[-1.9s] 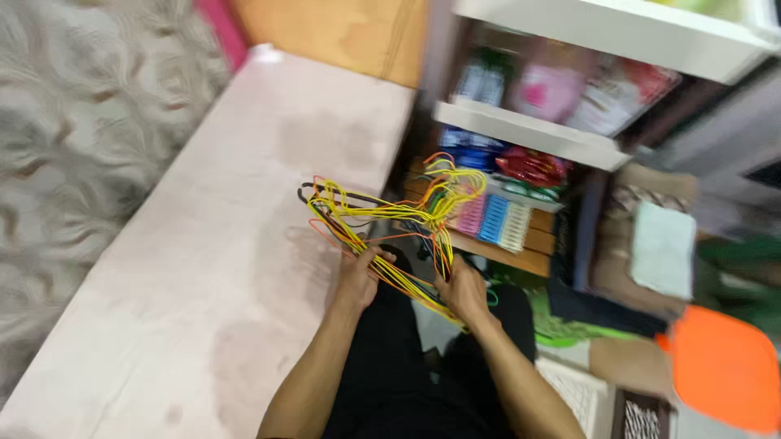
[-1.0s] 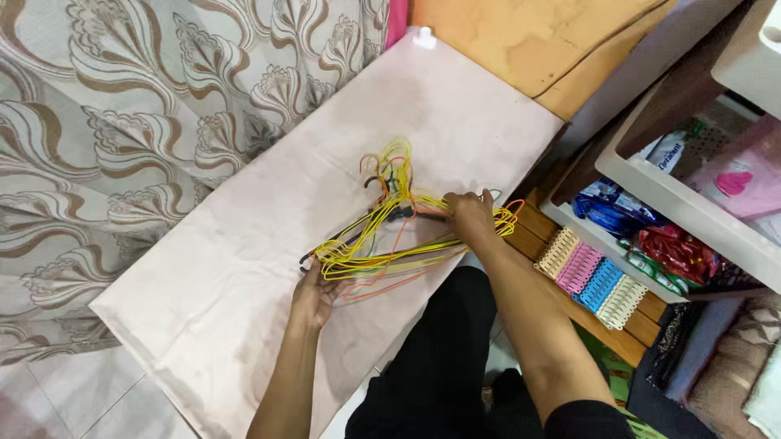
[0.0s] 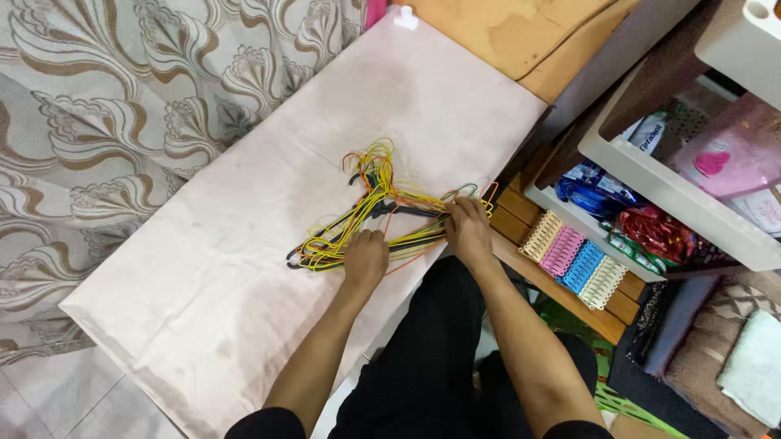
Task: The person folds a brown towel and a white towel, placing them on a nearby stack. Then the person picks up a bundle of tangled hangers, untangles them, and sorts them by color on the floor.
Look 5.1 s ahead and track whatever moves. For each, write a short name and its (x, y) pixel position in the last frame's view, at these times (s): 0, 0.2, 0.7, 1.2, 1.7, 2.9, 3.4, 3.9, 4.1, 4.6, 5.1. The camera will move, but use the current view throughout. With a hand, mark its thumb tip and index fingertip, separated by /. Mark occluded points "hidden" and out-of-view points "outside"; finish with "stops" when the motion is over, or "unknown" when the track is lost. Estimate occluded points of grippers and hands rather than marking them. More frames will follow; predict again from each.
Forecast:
orange wire hanger: (409, 232) (413, 230) (420, 229) (470, 264) (479, 279) (454, 144) (447, 138) stops
yellow wire hanger: hidden hidden hidden hidden hidden hidden (394, 232) (396, 230) (413, 242) (498, 314) (488, 324)
left hand: (385, 242)/(381, 243) (379, 241)/(378, 243) (380, 245)/(379, 236) (417, 266)/(413, 263) (426, 278)/(421, 275) (363, 224)/(357, 205) (360, 220)/(358, 218) (357, 221)/(358, 215) (371, 230)/(372, 223) (466, 287)/(466, 283) (460, 300)/(459, 295)
right hand: (448, 221)/(448, 205) (451, 221)/(450, 208) (467, 228)/(465, 219) (517, 271)/(521, 265) (524, 291)/(527, 285) (480, 180)/(489, 169) (435, 202)/(439, 195) (438, 218)/(442, 216) (460, 231)/(461, 226) (560, 330)/(560, 327) (548, 343)/(550, 342)

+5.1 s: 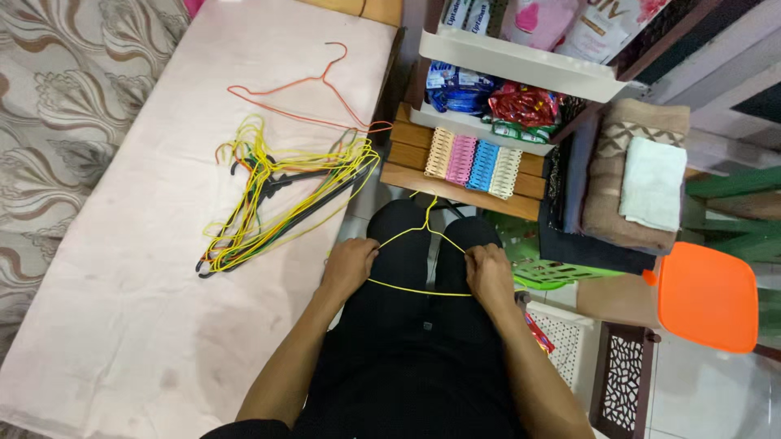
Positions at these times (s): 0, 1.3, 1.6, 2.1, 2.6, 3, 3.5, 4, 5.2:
yellow wire hanger: hidden hidden hidden (298, 207) (292, 208) (282, 207) (292, 208) (399, 225) (419, 264)
left hand: (377, 252)/(376, 248) (289, 210)/(293, 209) (291, 211)/(289, 214) (289, 215)/(289, 215) (241, 217)/(240, 217) (230, 212)/(227, 206) (225, 239)/(227, 236) (328, 229)/(329, 223) (286, 210)/(283, 207)
right hand: (468, 256)/(470, 254) (374, 192)/(373, 186) (367, 184)/(367, 178) (346, 174)/(342, 167) (330, 177)/(326, 172) (319, 170)/(317, 166) (338, 177)/(332, 175) (458, 214)/(457, 208) (408, 213)/(411, 208)

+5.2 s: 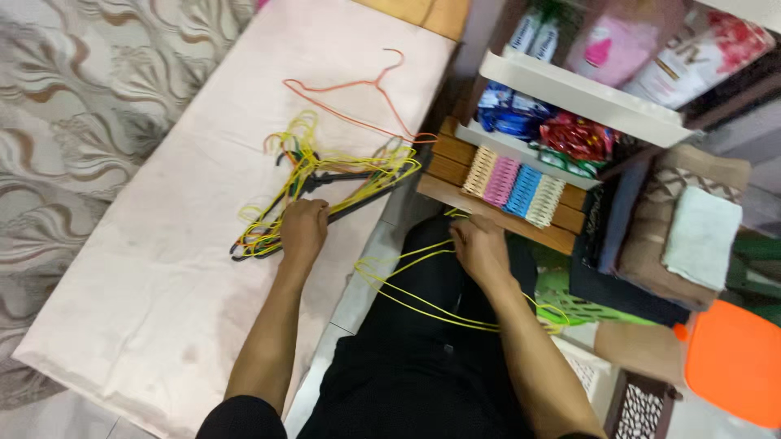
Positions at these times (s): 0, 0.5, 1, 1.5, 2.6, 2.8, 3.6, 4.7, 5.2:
yellow wire hanger: hidden (325, 194) (327, 190) (401, 201) (460, 277) (458, 279) (458, 281) (447, 280) (447, 280)
left hand: (328, 209)/(326, 206) (278, 209)/(275, 198) (270, 205)/(272, 198) (326, 203)/(330, 198) (416, 277)/(414, 254) (410, 266)/(408, 258) (418, 265)/(416, 255) (285, 202)/(281, 192) (277, 211)/(273, 200)
right hand: (452, 231)/(455, 226) (392, 179)/(392, 173) (383, 179)/(384, 173) (463, 210)/(466, 207) (509, 304)/(522, 285) (503, 296)/(515, 279) (504, 290)/(506, 280) (389, 177)/(387, 174) (378, 178)/(370, 164)

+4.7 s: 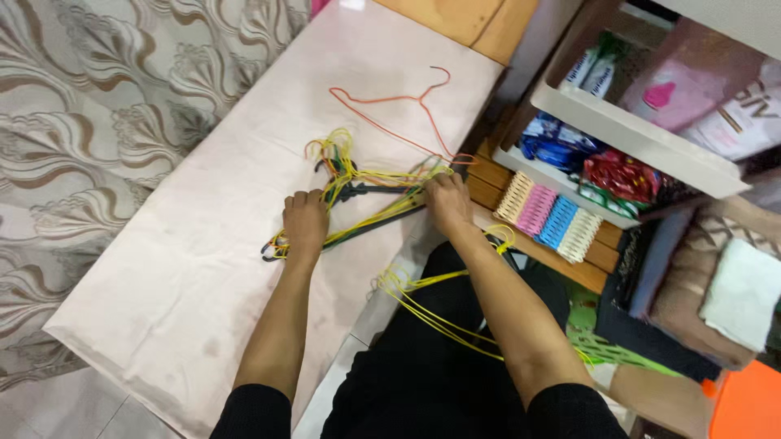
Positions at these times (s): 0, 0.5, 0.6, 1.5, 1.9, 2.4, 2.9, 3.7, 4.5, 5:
left hand: (323, 203)/(321, 194) (313, 211)/(311, 200) (310, 207)/(312, 197) (304, 212)/(311, 202) (303, 207)/(303, 205) (303, 205)/(304, 203) (361, 205)/(366, 193) (425, 214)/(423, 196) (424, 220)/(421, 202) (366, 233)/(371, 221)
right hand: (429, 193)/(428, 189) (417, 192)/(411, 177) (415, 192)/(409, 177) (425, 185)/(420, 179) (448, 174)/(438, 161) (450, 178)/(455, 152) (452, 182)/(447, 175) (462, 182)/(459, 174) (456, 181)/(453, 184) (457, 190)/(452, 192)

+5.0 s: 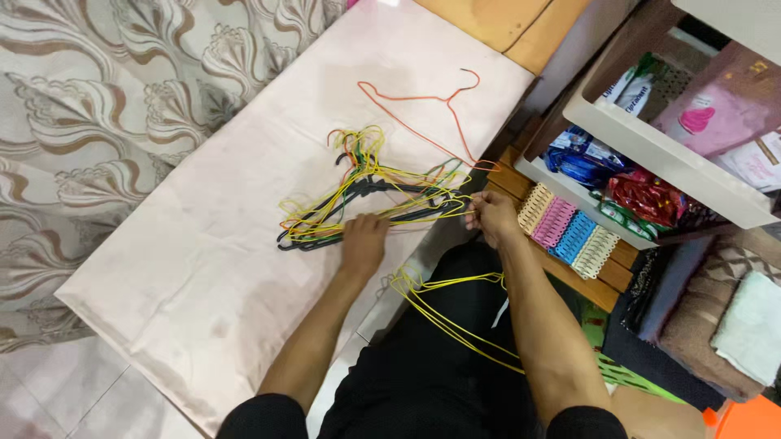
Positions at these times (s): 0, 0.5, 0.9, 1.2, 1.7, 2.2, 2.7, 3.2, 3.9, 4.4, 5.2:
yellow wire hanger: (381, 200) (379, 196) (378, 196) (382, 200) (385, 205) (384, 211) (392, 210) (376, 216) (452, 238) (491, 304) (491, 307)
left hand: (381, 232)/(387, 221) (283, 225)/(281, 214) (285, 225)/(285, 207) (339, 181)/(340, 168) (366, 161)/(364, 156) (366, 165)/(363, 165) (356, 164)/(348, 173) (291, 212)/(295, 212) (345, 220)/(355, 219) (415, 264)/(415, 260) (387, 242)/(386, 238)
right hand: (475, 197)/(470, 199) (474, 194)/(469, 196) (475, 192)/(467, 191) (476, 196)/(469, 194) (472, 209)/(466, 208) (431, 203)/(430, 199) (440, 208)/(440, 205) (432, 211)/(432, 208) (527, 251)/(528, 242) (570, 335)/(571, 328) (535, 288)/(536, 282)

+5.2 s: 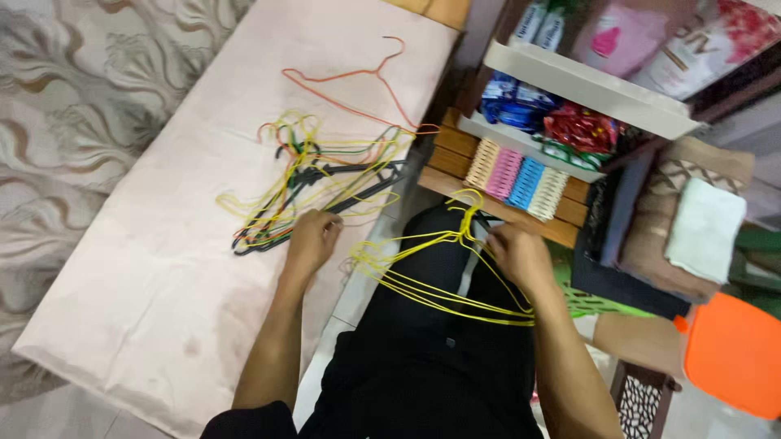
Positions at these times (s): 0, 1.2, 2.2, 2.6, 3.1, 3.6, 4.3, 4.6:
yellow wire hanger: (310, 191) (314, 197) (360, 202) (467, 254) (466, 269) (464, 269) (456, 266) (456, 266)
left hand: (340, 226)/(339, 223) (241, 233)/(221, 216) (243, 209)/(239, 193) (377, 228)/(376, 226) (400, 263)/(391, 257) (386, 243)/(382, 240) (307, 195)/(308, 194) (287, 185)/(293, 181)
right hand: (488, 239)/(489, 234) (368, 202)/(365, 200) (432, 216)/(425, 207) (534, 286)/(533, 279) (531, 300)/(530, 294) (511, 276)/(516, 274) (418, 204)/(418, 200) (411, 183)/(410, 179)

